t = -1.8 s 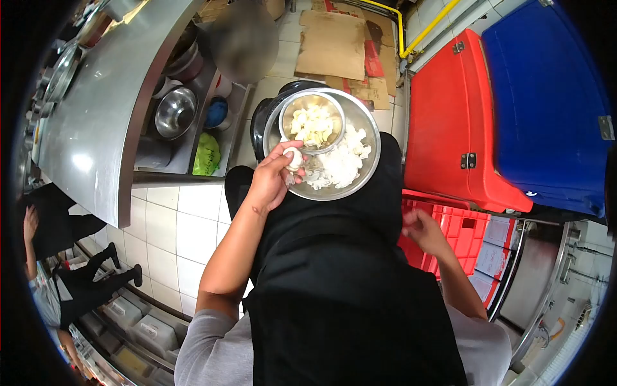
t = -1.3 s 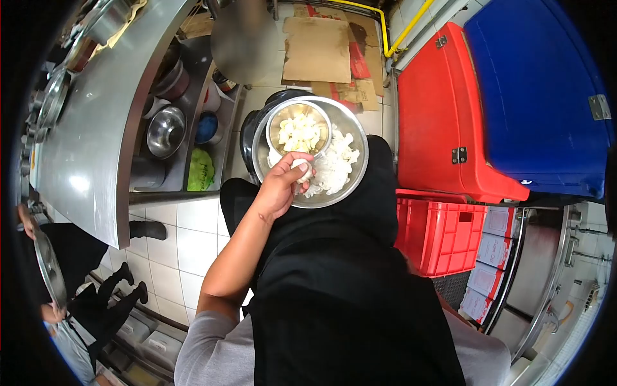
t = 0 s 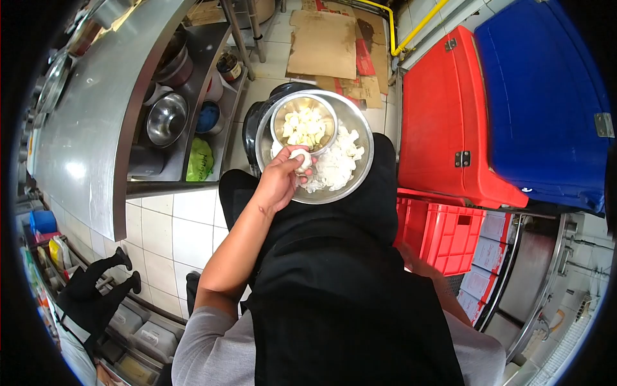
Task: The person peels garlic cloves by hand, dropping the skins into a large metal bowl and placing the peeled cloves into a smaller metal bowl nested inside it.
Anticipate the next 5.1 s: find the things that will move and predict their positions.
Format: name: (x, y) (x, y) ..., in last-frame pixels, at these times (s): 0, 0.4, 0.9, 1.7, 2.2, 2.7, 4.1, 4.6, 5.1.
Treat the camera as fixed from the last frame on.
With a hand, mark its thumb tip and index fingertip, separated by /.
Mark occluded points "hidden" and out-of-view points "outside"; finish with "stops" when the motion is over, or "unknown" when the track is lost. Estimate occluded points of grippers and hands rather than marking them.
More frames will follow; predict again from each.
partly peeled garlic bulb: (301, 160) (295, 157) (292, 154) (294, 156) (300, 162) (288, 160) (270, 147) (273, 154) (267, 153)
left hand: (303, 156)/(308, 149) (309, 155)/(305, 150) (304, 155)/(299, 147) (294, 157)/(296, 150) (289, 157)/(298, 152) (283, 151)/(291, 143) (276, 139)/(279, 146) (276, 144)/(280, 149) (260, 147)/(270, 147)
right hand: (400, 272)/(399, 241) (344, 185)/(345, 159) (304, 166)/(296, 146) (319, 147)/(316, 145) (300, 167)/(302, 161) (321, 162)/(317, 150) (321, 145)/(319, 139) (315, 141)/(311, 139) (322, 150)/(319, 142)

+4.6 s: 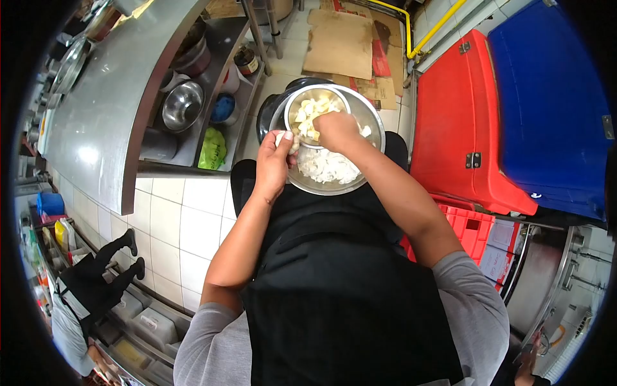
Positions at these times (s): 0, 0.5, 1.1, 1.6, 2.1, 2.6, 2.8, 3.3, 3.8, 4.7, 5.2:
partly peeled garlic bulb: (286, 142) (280, 141) (308, 134) (299, 130) (298, 134) (288, 130) (291, 133) (288, 141) (288, 141) (291, 136) (296, 139)
left hand: (289, 132)/(293, 138) (273, 135)/(284, 135) (307, 128)/(308, 130) (289, 121)/(300, 120) (294, 124)/(305, 121) (284, 120)/(285, 121) (288, 124)/(289, 125) (285, 132)/(286, 132) (287, 132)/(288, 131) (286, 133)/(289, 127) (292, 139)/(292, 132)
right hand: (328, 134)/(324, 132) (335, 142)/(332, 135) (309, 135)/(312, 130) (327, 118)/(316, 115) (321, 114)/(325, 110) (329, 164)/(326, 165) (332, 169)/(331, 167) (338, 175)/(336, 172) (338, 180)/(338, 175) (332, 136)/(333, 133) (330, 168)/(324, 158)

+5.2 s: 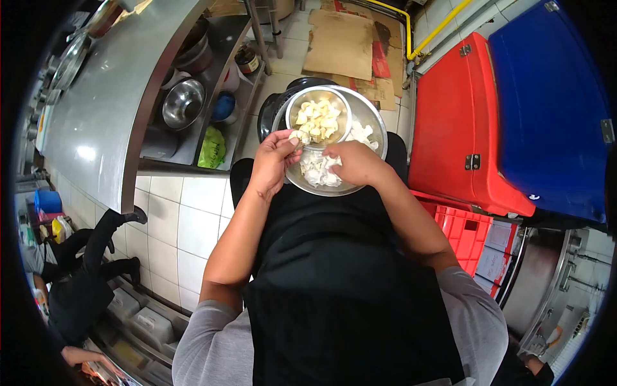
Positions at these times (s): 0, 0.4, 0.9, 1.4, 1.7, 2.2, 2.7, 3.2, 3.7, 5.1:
partly peeled garlic bulb: (298, 138) (308, 138) (313, 144) (308, 137) (298, 134) hidden hidden hidden hidden hidden
left hand: (295, 139)/(294, 132) (307, 140)/(308, 133) (307, 144)/(311, 142) (302, 137)/(308, 132) (299, 132)/(302, 127) (313, 150)/(307, 147) (308, 151)/(301, 149) (310, 125)/(311, 122) (312, 135)/(309, 127) (316, 141)/(314, 128)
right hand: (332, 168)/(326, 158) (311, 142)/(314, 138) (322, 147)/(320, 138) (326, 132)/(313, 126) (328, 114)/(320, 115) (316, 123)/(317, 122) (349, 123)/(340, 114) (314, 127)/(316, 126) stops

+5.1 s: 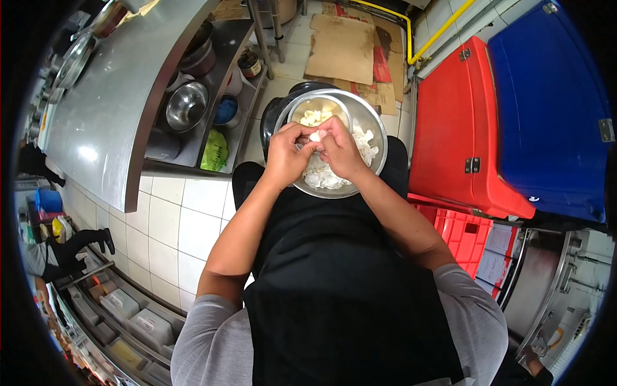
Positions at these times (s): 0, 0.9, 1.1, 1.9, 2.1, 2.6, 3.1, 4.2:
small garlic clove cluster: (316, 137) (322, 136) (318, 139) (312, 146) (315, 161) (325, 150) hidden hidden
left hand: (318, 145)/(317, 131) (323, 143)/(319, 135) (324, 143)/(315, 136) (312, 153)/(308, 129) (317, 170)/(309, 162) (331, 159)/(322, 164) (300, 142)/(293, 146) (308, 171)/(313, 166)
right hand: (321, 131)/(319, 132) (323, 124)/(325, 129) (322, 128)/(324, 131) (310, 150)/(309, 147) (317, 160)/(318, 161) (342, 150)/(337, 159) (358, 149)/(357, 142) (337, 179)/(336, 166)

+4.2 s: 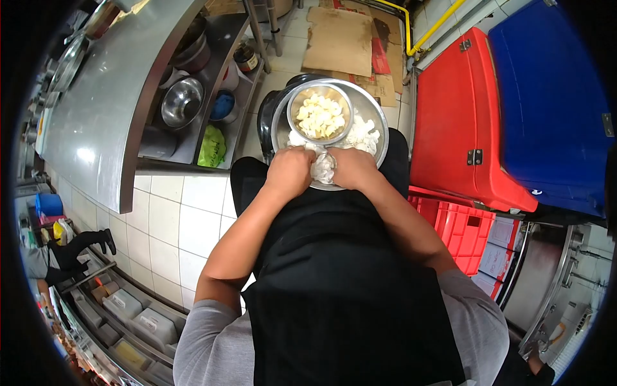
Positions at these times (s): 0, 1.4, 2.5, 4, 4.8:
left hand: (307, 165)/(312, 160) (329, 146)/(320, 137) (316, 129)/(319, 140) (319, 136)/(325, 144) (320, 142)/(321, 139)
right hand: (337, 173)/(336, 159) (339, 153)/(338, 135) (329, 153)/(334, 157) (322, 152)/(327, 148) (323, 152)/(323, 147)

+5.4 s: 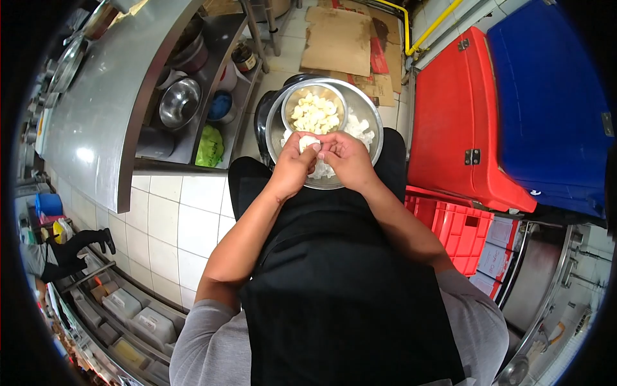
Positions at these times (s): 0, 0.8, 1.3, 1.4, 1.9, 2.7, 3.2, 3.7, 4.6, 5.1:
left hand: (318, 143)/(318, 140) (322, 146)/(317, 139) (322, 143)/(318, 137) (321, 144)/(318, 138) (297, 140)/(309, 135) (314, 145)/(315, 139) (318, 137)/(312, 137) (319, 145)/(314, 139) (312, 137)/(318, 135) (311, 142)/(310, 143)
right hand: (319, 154)/(317, 145) (317, 160)/(316, 141) (320, 158)/(319, 139) (321, 158)/(319, 139) (334, 147)/(333, 144) (322, 150)/(322, 149) (314, 158)/(314, 141) (312, 156)/(308, 142) (316, 156)/(317, 139) (315, 158)/(318, 147)

